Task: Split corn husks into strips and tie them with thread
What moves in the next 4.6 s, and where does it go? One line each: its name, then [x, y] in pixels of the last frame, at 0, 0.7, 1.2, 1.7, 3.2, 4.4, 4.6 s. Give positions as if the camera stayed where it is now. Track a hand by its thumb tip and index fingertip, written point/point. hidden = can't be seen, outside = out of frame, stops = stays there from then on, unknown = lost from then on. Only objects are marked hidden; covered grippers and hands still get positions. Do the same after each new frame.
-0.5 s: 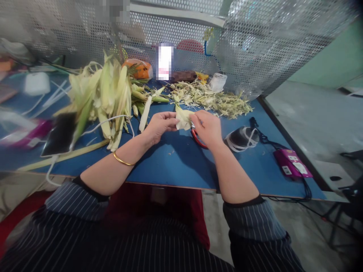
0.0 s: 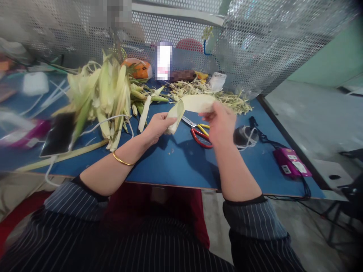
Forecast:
pale cream corn husk: [199, 104] [228, 97] [242, 91] [201, 109] hidden [228, 121] [228, 121]
light green corn husk: [176, 117] [174, 109] [150, 96] [120, 81] hidden hidden hidden
pointed green corn husk: hidden hidden hidden hidden hidden [145, 78] [171, 102]
left hand: [179, 119]/[177, 122] [166, 115]/[166, 116] unknown
right hand: [214, 100]/[207, 107] [257, 97]/[242, 96] [268, 94]/[250, 95] [225, 98]/[213, 101] [211, 111]/[220, 104] [182, 119]/[183, 113] [175, 124]/[177, 121]

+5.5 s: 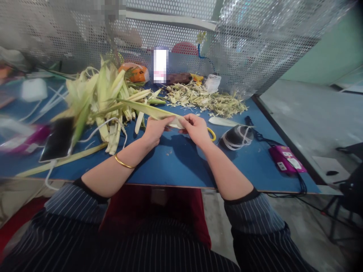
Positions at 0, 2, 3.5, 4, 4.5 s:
scissors with red and yellow handles: [210, 134] [210, 134] [192, 117] [191, 124] [192, 123]
pointed green corn husk: [156, 113] [203, 85] [156, 118] [158, 119] [159, 120]
right hand: [178, 119]/[182, 124] [214, 105]/[212, 108] [188, 122]/[190, 114] [185, 129]/[186, 122] [185, 127]/[185, 123]

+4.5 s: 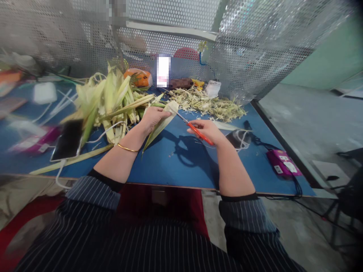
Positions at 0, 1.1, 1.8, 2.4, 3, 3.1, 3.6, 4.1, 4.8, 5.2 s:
scissors with red and yellow handles: [193, 128] [193, 129] [193, 130] [195, 136] [190, 127] [190, 128] [198, 133] stops
pointed green corn husk: [162, 123] [161, 122] [161, 124] [155, 121] [162, 128] [166, 129] [176, 117] [182, 124] [187, 121] [185, 126]
left hand: [172, 114]/[169, 116] [170, 115]/[172, 117] [171, 117]/[172, 119] [165, 105]/[164, 107] [168, 110]/[167, 111] [170, 110]/[169, 111] [168, 108]/[168, 108] unknown
right hand: [186, 131]/[186, 127] [185, 132]/[186, 131] [183, 132]/[185, 132] [193, 136]/[189, 134] [191, 130]/[191, 123] [192, 129]/[192, 124] [181, 127]/[182, 130] [191, 123]/[192, 125] [206, 108]/[205, 115] [208, 109]/[204, 114]

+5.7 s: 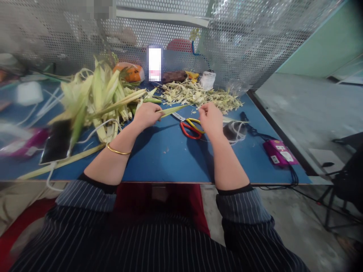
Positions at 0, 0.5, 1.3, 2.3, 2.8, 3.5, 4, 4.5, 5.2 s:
scissors with red and yellow handles: [188, 125] [185, 123] [188, 118] [192, 117] [191, 115] [186, 133] stops
pointed green corn husk: [168, 112] [159, 105] [161, 104] [158, 101] [159, 102] [176, 104] [171, 104] stops
left hand: [164, 113]/[161, 120] [155, 108]/[153, 115] [156, 108]/[155, 115] [154, 105]/[153, 111] [159, 107]/[161, 108] [175, 114]/[172, 114] [176, 115]/[174, 115] [179, 120]/[179, 119] [180, 121]/[180, 120]
right hand: [200, 112]/[198, 112] [191, 128]/[188, 117] [180, 116]/[184, 115] [183, 115]/[185, 118] [191, 119]/[194, 112] [167, 129]/[173, 124] [179, 118]/[182, 122] [182, 116]/[183, 120] [178, 118]/[181, 122]

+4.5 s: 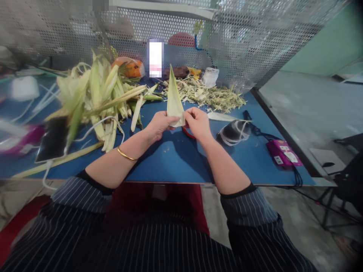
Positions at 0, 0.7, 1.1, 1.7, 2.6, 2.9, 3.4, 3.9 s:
thin corn husk sliver: hidden hidden hidden hidden hidden hidden [192, 111] [182, 117]
left hand: [180, 118]/[180, 117] [181, 119]/[181, 118] [182, 120]/[182, 119] [183, 119]/[183, 118] [181, 119]/[182, 118] [182, 120]/[182, 118] [180, 121]/[178, 120] [174, 107]/[174, 112]
right hand: [183, 114]/[185, 118] [179, 116]/[182, 121] [178, 117]/[182, 121] [179, 118]/[180, 118] [180, 116]/[182, 119] [178, 116]/[183, 121] [190, 115]/[193, 117] [182, 122]/[186, 125]

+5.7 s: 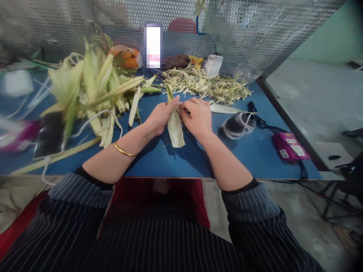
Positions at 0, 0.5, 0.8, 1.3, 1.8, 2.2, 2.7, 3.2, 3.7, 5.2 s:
pointed green corn husk: [174, 122] [173, 117] [171, 118] [166, 122] [163, 119] [173, 102] [181, 83] [181, 86] [181, 87] [182, 92]
narrow corn husk strip: hidden [189, 128] [203, 119] [216, 112] [180, 138] stops
left hand: [184, 97]/[184, 109] [179, 100]/[170, 111] [178, 101]/[171, 111] [174, 99]/[175, 108] [166, 92]/[169, 101] [173, 95]/[171, 104] [182, 108]/[181, 110] [182, 108]/[181, 111] [185, 108]/[183, 111] [187, 108]/[181, 114]
right hand: [180, 109]/[180, 113] [181, 108]/[186, 115] [188, 107]/[191, 112] [199, 94]/[203, 106] [178, 111]/[182, 119] [175, 113]/[180, 119] [180, 107]/[186, 111] stops

